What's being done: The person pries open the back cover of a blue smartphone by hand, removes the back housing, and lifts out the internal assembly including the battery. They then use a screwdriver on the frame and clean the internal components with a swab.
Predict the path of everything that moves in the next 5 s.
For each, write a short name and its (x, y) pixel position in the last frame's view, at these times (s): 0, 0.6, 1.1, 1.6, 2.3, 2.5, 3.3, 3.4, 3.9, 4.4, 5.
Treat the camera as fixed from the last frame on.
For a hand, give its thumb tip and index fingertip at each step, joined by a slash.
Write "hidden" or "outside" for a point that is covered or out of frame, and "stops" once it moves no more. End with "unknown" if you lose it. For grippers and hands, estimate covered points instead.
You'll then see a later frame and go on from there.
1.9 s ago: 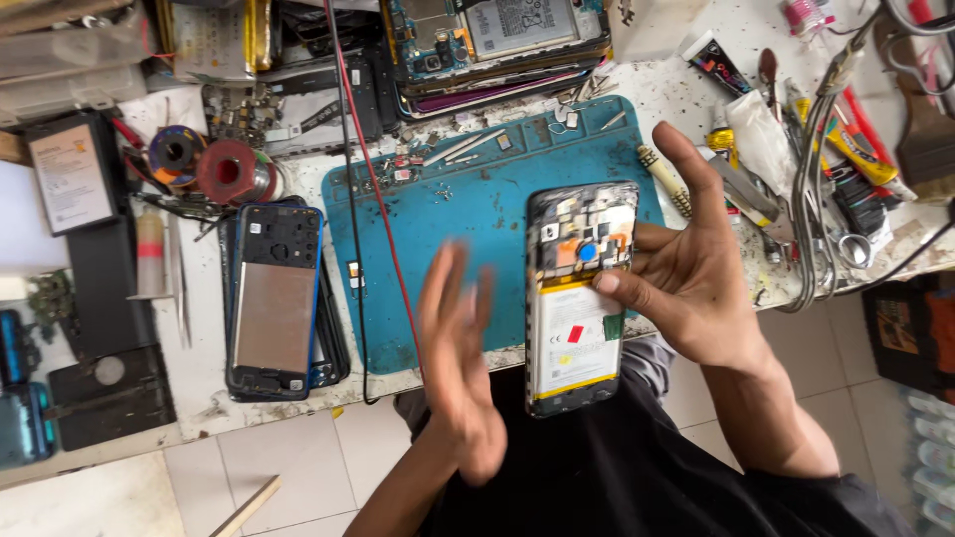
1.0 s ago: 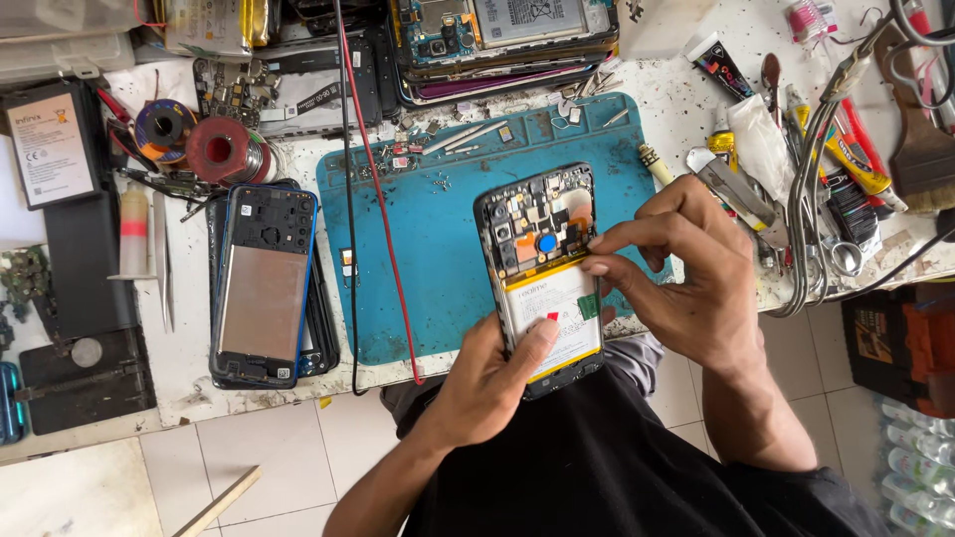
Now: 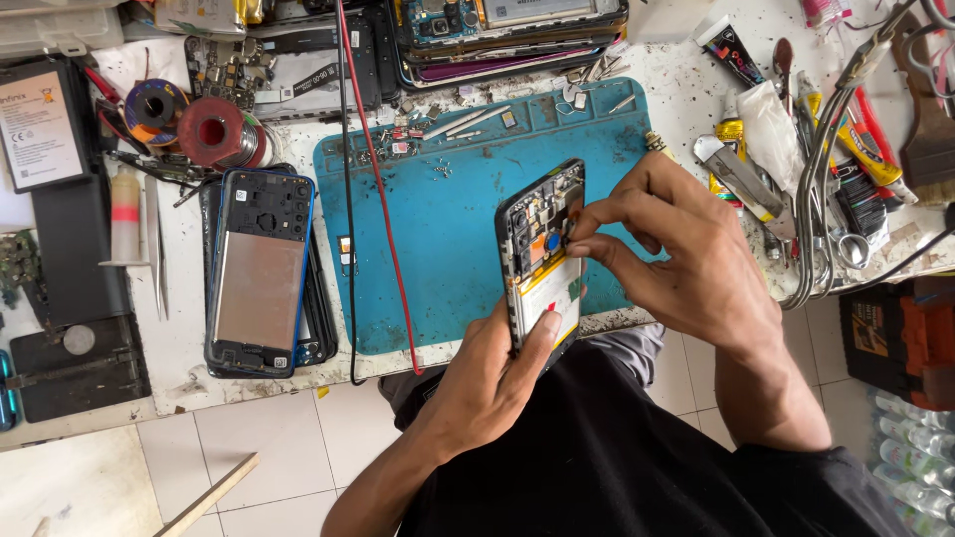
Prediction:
opened smartphone with exposed battery: (543, 268) (558, 263) (561, 279) (566, 287) (562, 288) (560, 285) (569, 283) (563, 281) (566, 279) (572, 286) (571, 288)
left hand: (553, 321)/(560, 305) (573, 318)/(575, 294) (568, 323)/(585, 297) (566, 337)/(587, 315) (574, 340)/(584, 310) (580, 343)/(573, 342) (591, 345)/(587, 327) (586, 342)/(581, 328) (583, 351)/(566, 310) (587, 341)/(588, 322) (575, 339)/(587, 290)
right hand: (579, 252)/(585, 226) (607, 235)/(602, 219) (595, 270)/(611, 249) (607, 269)/(623, 231) (594, 281)/(610, 253) (575, 297)/(588, 265) (588, 297)/(593, 262) (578, 295)/(584, 261) (599, 281)/(595, 263) (578, 297)/(585, 274) (587, 337)/(610, 292)

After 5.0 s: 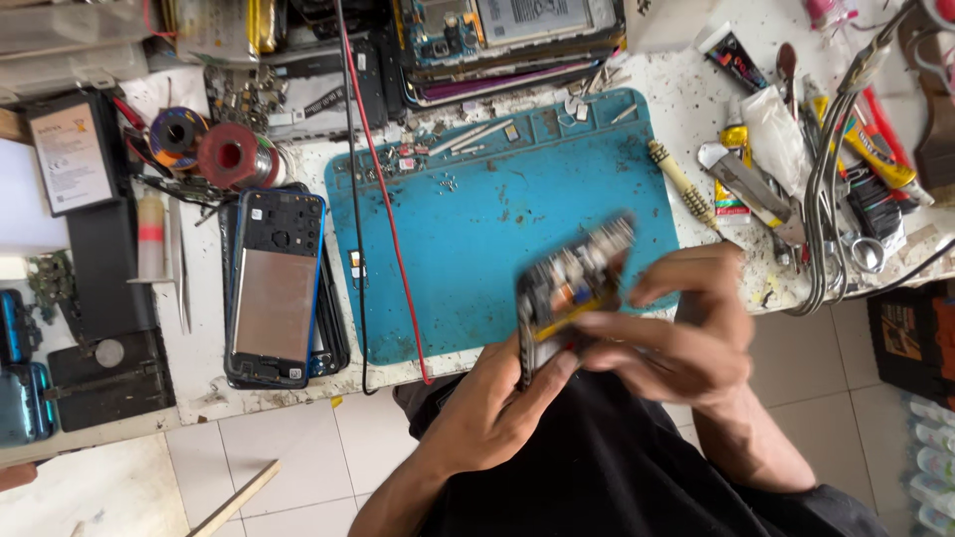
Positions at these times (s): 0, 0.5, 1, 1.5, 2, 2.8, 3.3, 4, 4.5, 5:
opened smartphone with exposed battery: (567, 306) (613, 359) (510, 281) (560, 309) (571, 298) (598, 295) (598, 289) (602, 304) (570, 321) (573, 305)
small brush with cream patterned handle: (683, 186) (683, 186) (683, 186) (683, 186) (683, 186) (674, 212) (693, 208) (684, 212) (671, 217) (671, 217)
crumpled white tissue: (774, 139) (774, 139) (774, 139) (774, 139) (774, 139) (774, 139) (774, 139) (774, 139) (752, 125) (682, 183)
grey utility cutter: (748, 189) (748, 189) (748, 189) (748, 189) (748, 189) (748, 189) (748, 189) (748, 189) (723, 183) hidden
left hand: (571, 357)/(583, 308) (573, 385)/(614, 328) (488, 282)/(527, 245) (535, 308)/(580, 281) (546, 414)/(493, 309) (621, 313)/(648, 254) (646, 303)/(664, 258) (652, 312)/(667, 272) (623, 331)/(636, 290) (620, 309)/(634, 271)
right hand: (580, 356)/(601, 312) (701, 323)/(756, 286) (570, 405)/(607, 324) (617, 340)/(625, 331) (597, 326)/(620, 306) (695, 230)/(705, 201) (713, 226)/(722, 202) (726, 216)/(734, 190) (775, 164)/(790, 142) (656, 264)/(653, 245)

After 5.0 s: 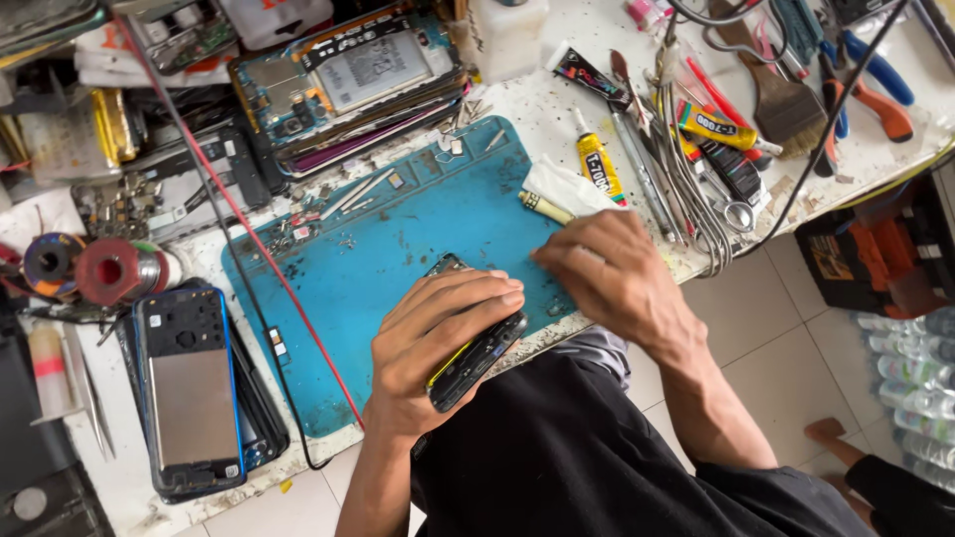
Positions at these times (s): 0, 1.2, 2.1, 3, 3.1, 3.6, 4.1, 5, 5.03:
opened smartphone with exposed battery: (469, 337) (469, 334) (464, 339) (424, 350) (428, 352) (437, 367) (464, 386) (493, 362) (493, 362)
silver metal precision knife: hidden (685, 137) (707, 311) (599, 421) (594, 446) (623, 482) (650, 396) (690, 402) (689, 402)
left hand: (515, 328)/(511, 293) (510, 339)/(523, 296) (531, 373)/(521, 330) (481, 385)/(485, 343) (484, 385)/(484, 344) (496, 399)/(504, 361) (528, 412)/(517, 376) (544, 374)/(554, 348) (544, 375)/(554, 348)
right hand: (558, 271)/(547, 255) (687, 179)/(675, 159) (698, 329)/(675, 301) (513, 414)/(515, 390) (506, 420)/(508, 398) (533, 430)/(532, 421) (598, 433)/(585, 395) (614, 430)/(606, 396) (614, 431)/(606, 397)

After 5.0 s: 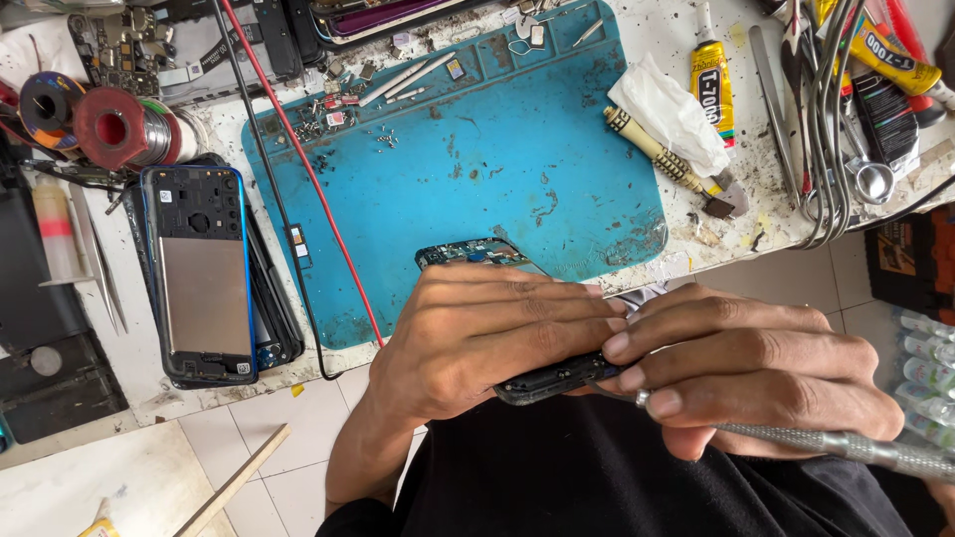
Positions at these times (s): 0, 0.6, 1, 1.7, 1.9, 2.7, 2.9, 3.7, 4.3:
opened smartphone with exposed battery: (525, 325) (519, 330) (528, 345) (510, 342) (517, 342) (527, 311) stops
silver metal precision knife: (791, 436) (755, 490) (751, 525) (788, 465) (802, 385) (794, 431) (794, 421) (765, 449) (801, 440)
left hand: (588, 353)/(608, 322) (571, 356)/(602, 329) (577, 373)/(607, 347) (586, 387)/(597, 345) (603, 399)/(592, 332) (598, 338)/(606, 222) (579, 336)/(607, 294) (573, 333)/(603, 303) (571, 330)/(603, 302)
right hand: (672, 447)/(667, 399) (626, 441)/(643, 402) (631, 482)/(658, 440) (691, 464)/(688, 400) (685, 370)/(700, 330) (690, 435)/(689, 385) (695, 431)/(689, 375) (650, 416)/(657, 374) (707, 442)/(703, 374)

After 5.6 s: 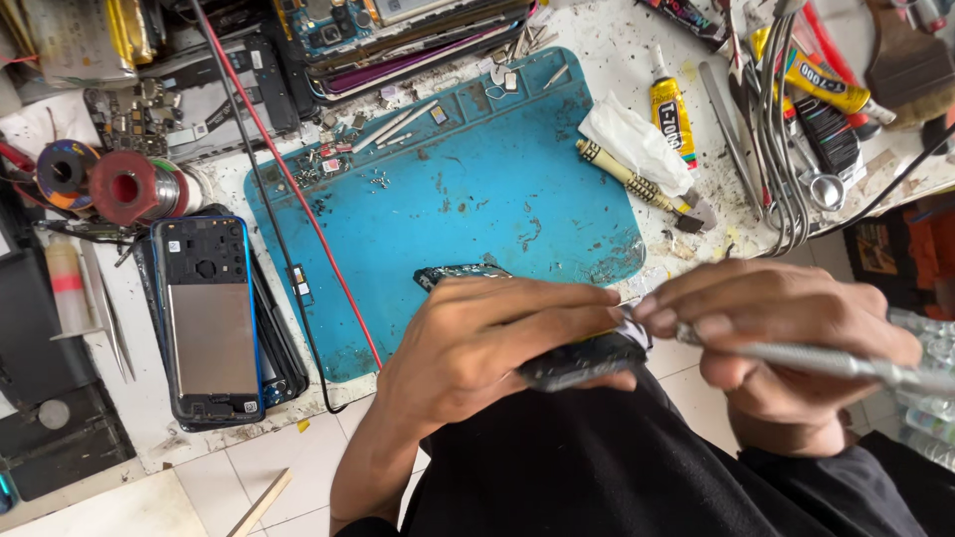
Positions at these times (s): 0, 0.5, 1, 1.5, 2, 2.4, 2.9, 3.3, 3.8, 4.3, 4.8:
opened smartphone with exposed battery: (540, 331) (521, 334) (506, 319) (510, 323) (510, 324) (513, 314) (514, 314) (516, 315) (517, 320) stops
silver metal precision knife: (813, 359) (744, 328) (726, 398) (726, 413) (722, 341) (736, 380) (731, 393) (729, 404) (731, 414) (726, 440) (769, 399)
left hand: (615, 376)/(607, 319) (599, 392)/(591, 329) (574, 333)/(554, 228) (574, 337)/(567, 246) (583, 342)/(570, 254) (577, 332)/(577, 249) (577, 326)/(577, 250) (581, 331)/(583, 248) (566, 336)/(587, 279) (569, 343)/(585, 304) (571, 346)/(576, 275)
right hand: (721, 365)/(718, 329) (675, 332)/(664, 304) (660, 417)/(651, 382) (642, 420)/(645, 384) (661, 385)/(642, 365) (668, 401)/(666, 367) (664, 409)/(664, 373) (645, 408)/(666, 374) (642, 414)/(658, 381) (632, 415)/(658, 375) (738, 414)/(738, 371)

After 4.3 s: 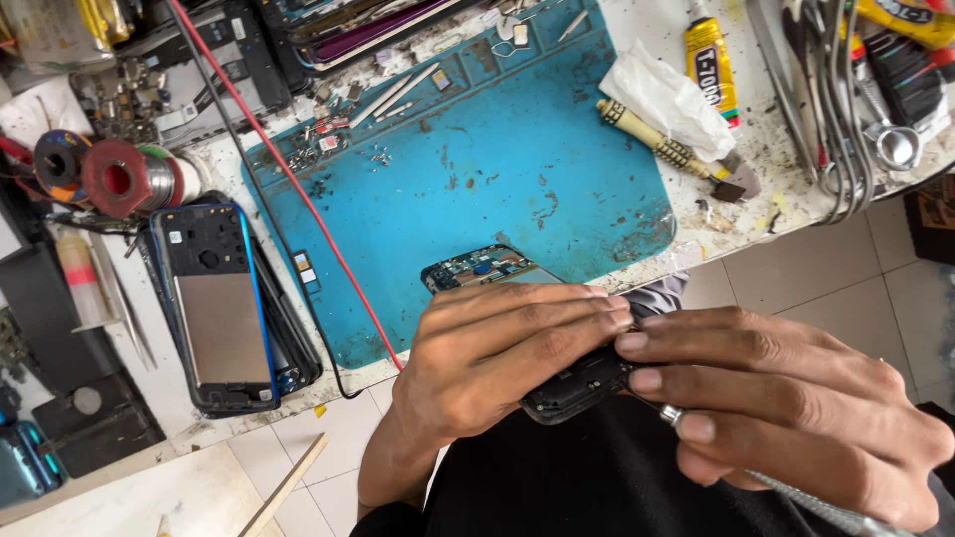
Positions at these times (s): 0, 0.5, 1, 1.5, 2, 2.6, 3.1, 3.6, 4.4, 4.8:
opened smartphone with exposed battery: (537, 337) (534, 334) (531, 313) (516, 336) (524, 333) (531, 332) (529, 339) stops
silver metal precision knife: (783, 489) (834, 423) (780, 345) (755, 353) (761, 389) (763, 404) (782, 412) (771, 427) (774, 401) (770, 429)
left hand: (590, 353)/(609, 310) (593, 357)/(597, 278) (603, 357)/(568, 234) (574, 355)/(501, 324) (578, 360)/(540, 337) (566, 359)/(541, 351) (563, 372)/(533, 352) (554, 374)/(533, 360) (565, 369)/(541, 362) (563, 362)/(540, 359)
right hand: (665, 446)/(697, 403) (793, 439)/(795, 387) (730, 359)/(740, 322) (714, 381)/(703, 338) (719, 442)/(694, 383) (667, 426)/(680, 384) (697, 428)/(708, 391) (678, 441)/(690, 396) (687, 420)/(694, 383) (665, 435)/(687, 394)

